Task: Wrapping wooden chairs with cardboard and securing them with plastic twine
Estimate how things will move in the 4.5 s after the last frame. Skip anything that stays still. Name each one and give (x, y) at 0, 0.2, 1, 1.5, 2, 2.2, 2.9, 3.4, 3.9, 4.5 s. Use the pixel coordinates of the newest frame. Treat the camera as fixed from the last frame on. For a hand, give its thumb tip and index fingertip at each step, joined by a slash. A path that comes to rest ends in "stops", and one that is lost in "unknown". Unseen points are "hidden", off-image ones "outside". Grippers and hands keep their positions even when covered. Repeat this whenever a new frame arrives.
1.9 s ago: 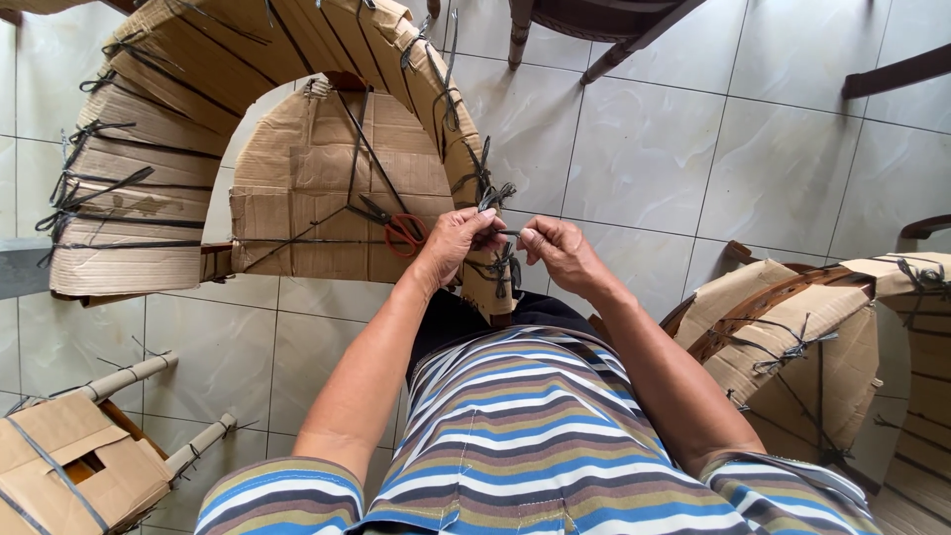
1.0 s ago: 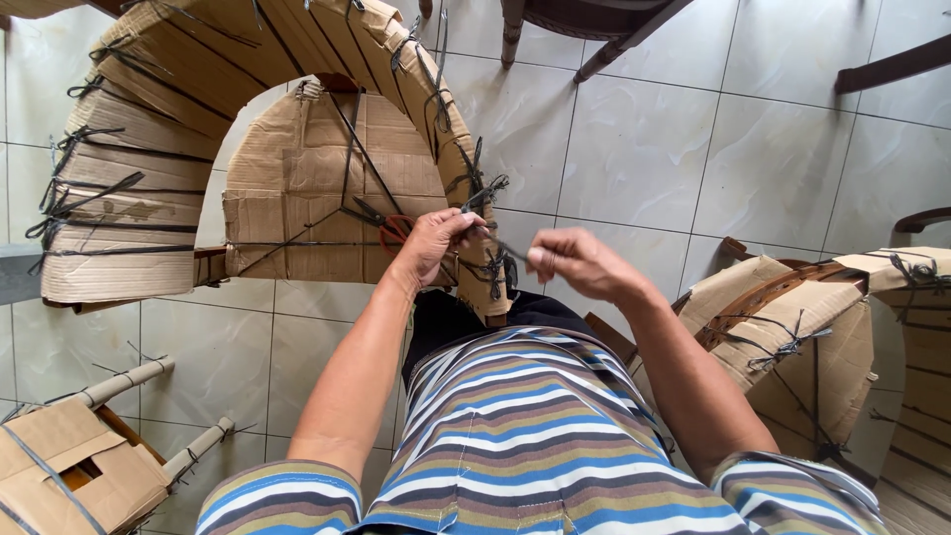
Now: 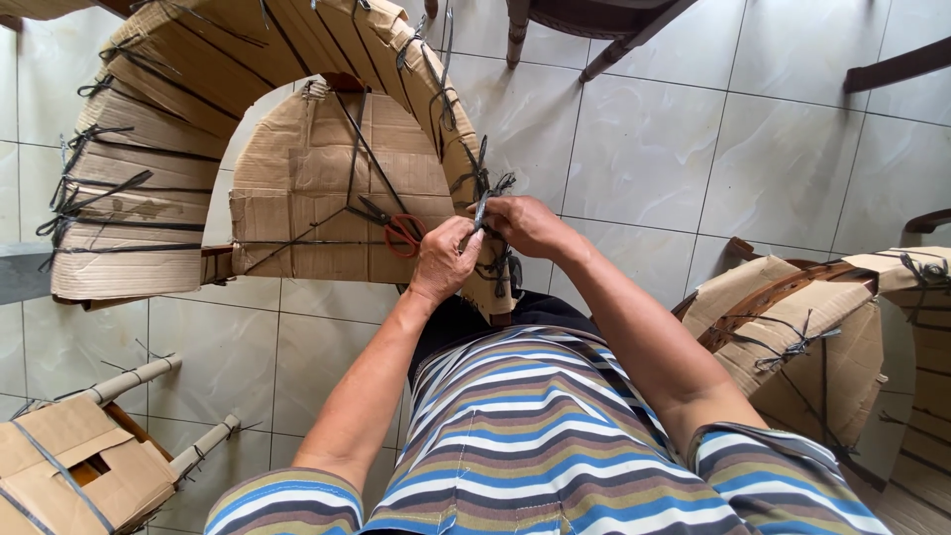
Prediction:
dark gray plastic twine: (481, 215) (482, 210) (494, 212) (500, 219) (511, 215) (510, 217) (482, 226) (471, 223) (473, 225) (484, 210)
left hand: (482, 230)/(479, 237) (484, 232)/(481, 237) (482, 217)/(495, 225) (471, 212)/(483, 223) (508, 223)/(513, 233) (494, 211)/(507, 224) (410, 201)/(426, 214) (420, 182)/(435, 195) (441, 211)/(451, 222) (480, 216)/(487, 224)
right hand: (494, 222)/(487, 226) (488, 230)/(488, 233) (527, 203)/(523, 215) (538, 220)/(538, 221) (551, 216)/(551, 232) (568, 196)/(566, 220) (588, 181)/(590, 201) (504, 225)/(510, 229) stops

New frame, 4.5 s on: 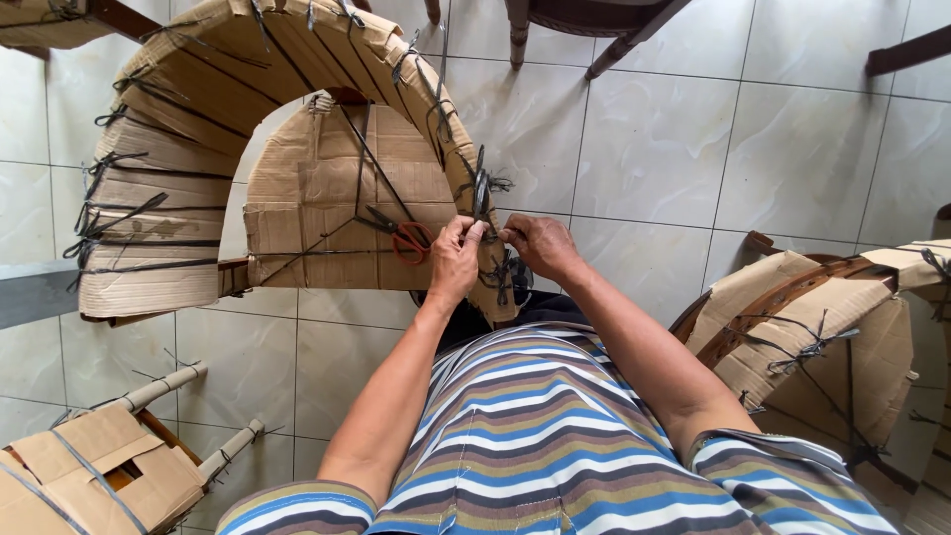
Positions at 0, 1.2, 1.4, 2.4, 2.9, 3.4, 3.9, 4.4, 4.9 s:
dark gray plastic twine: (484, 217) (488, 217) (489, 217) (488, 226) (490, 224) (487, 226) (488, 233) stops
left hand: (481, 224)/(488, 232) (498, 224)/(492, 240) (492, 220)/(491, 239) (489, 210)/(492, 234) (486, 242)/(480, 218) (480, 235)/(477, 222) (485, 241)/(482, 233) (487, 237)/(481, 243) (472, 246)/(467, 253)
right hand: (503, 233)/(508, 239) (510, 197)/(506, 166) (495, 229)/(493, 193) (489, 233)/(493, 221) (496, 226)/(496, 222) (493, 238)/(493, 233) (493, 237)/(493, 239) (495, 239)/(493, 235) (511, 230)/(517, 232)

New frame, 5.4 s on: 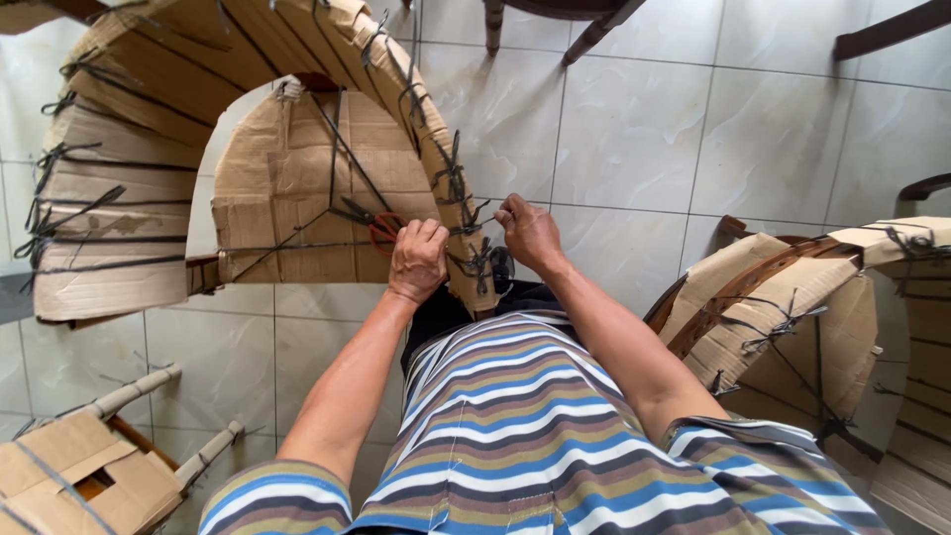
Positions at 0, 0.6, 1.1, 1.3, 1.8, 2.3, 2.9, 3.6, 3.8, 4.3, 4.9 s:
red-handled scissors: (371, 223) (371, 223) (371, 223) (371, 223) (386, 189) (252, 145) (570, 203) (589, 242) (597, 237) (588, 228) (528, 232)
dark gray plastic twine: (470, 227) (481, 248) (419, 269) (402, 263) (371, 252) (420, 209) (478, 201) (472, 202) (473, 202) (474, 206) (456, 228)
left hand: (447, 237)/(445, 241) (472, 262)/(478, 275) (420, 278)/(428, 293) (391, 276)/(394, 289) (373, 264)/(393, 280) (390, 266)/(396, 248) (480, 211)/(475, 220) (493, 189)/(473, 212) (489, 188)/(479, 207) (496, 207)/(517, 223) (468, 229)/(488, 265)
right hand: (498, 214)/(507, 220) (464, 296)/(477, 302) (321, 208)/(321, 198) (345, 206)/(342, 184) (360, 198)/(356, 176) (222, 172)/(161, 115) (528, 238)/(518, 178) (569, 267)/(551, 226) (575, 258)/(558, 219) (573, 241)/(556, 214) (512, 230)/(497, 229)

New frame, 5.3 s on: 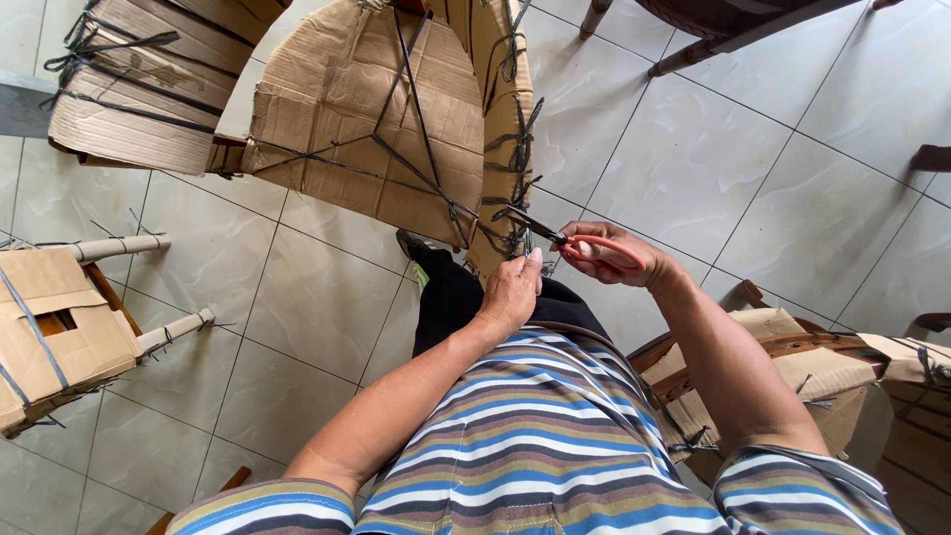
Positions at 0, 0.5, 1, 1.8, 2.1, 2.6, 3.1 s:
red-handled scissors: (571, 242) (564, 244) (614, 214) (427, 228) (308, 220) (45, 247) outside
dark gray plastic twine: (528, 245) (532, 250) (466, 237) (256, 277) (126, 316) outside outside
left hand: (535, 251)/(539, 292) (536, 252)/(535, 293) (477, 262)/(487, 292) (33, 299)/(97, 307) outside outside outside
right hand: (576, 241)/(558, 242) (566, 246)/(556, 243) (629, 221)/(592, 211) (433, 237)/(410, 215) (299, 240)/(299, 216) (44, 277)/(31, 241) outside

